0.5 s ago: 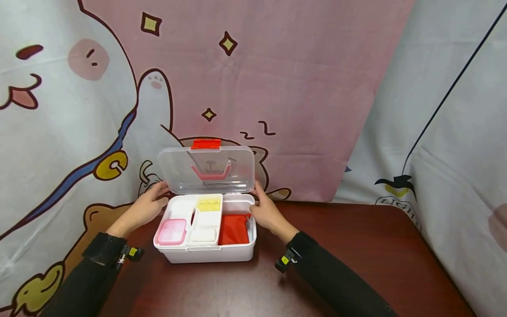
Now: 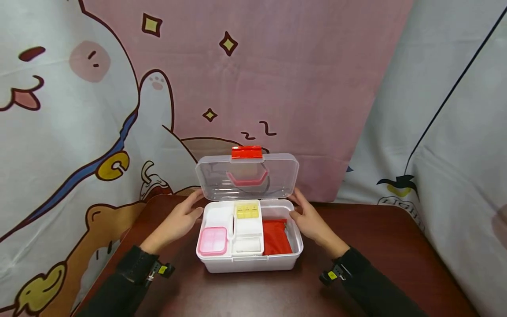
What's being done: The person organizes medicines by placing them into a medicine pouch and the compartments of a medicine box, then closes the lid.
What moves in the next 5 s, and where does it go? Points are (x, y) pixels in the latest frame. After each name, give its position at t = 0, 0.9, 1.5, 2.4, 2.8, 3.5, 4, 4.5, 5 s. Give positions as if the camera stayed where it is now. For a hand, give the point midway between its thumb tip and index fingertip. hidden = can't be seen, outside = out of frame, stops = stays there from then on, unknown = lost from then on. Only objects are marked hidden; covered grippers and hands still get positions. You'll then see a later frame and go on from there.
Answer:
white medicine box with clear lid and red latch: (250, 227) (283, 222) (283, 222) (283, 224) (284, 225) (282, 227) (282, 228) (282, 227) (279, 218)
left hand: (206, 199) (238, 188) (236, 176) (239, 179) (238, 195) (239, 218) (242, 221) (244, 219) (243, 209)
right hand: (294, 198) (325, 194) (332, 178) (334, 181) (334, 194) (331, 207) (330, 215) (329, 219) (325, 210)

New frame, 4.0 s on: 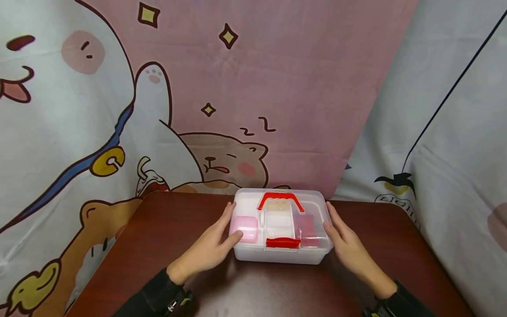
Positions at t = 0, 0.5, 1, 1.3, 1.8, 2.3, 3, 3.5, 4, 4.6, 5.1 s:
white medicine box with clear lid and red latch: (281, 225) (281, 225) (278, 216) (277, 212) stops
left hand: (241, 219) (243, 217) (241, 207) unknown
right hand: (329, 213) (328, 217) (324, 208) (322, 203) (321, 197) (288, 207) (287, 210) (287, 222) stops

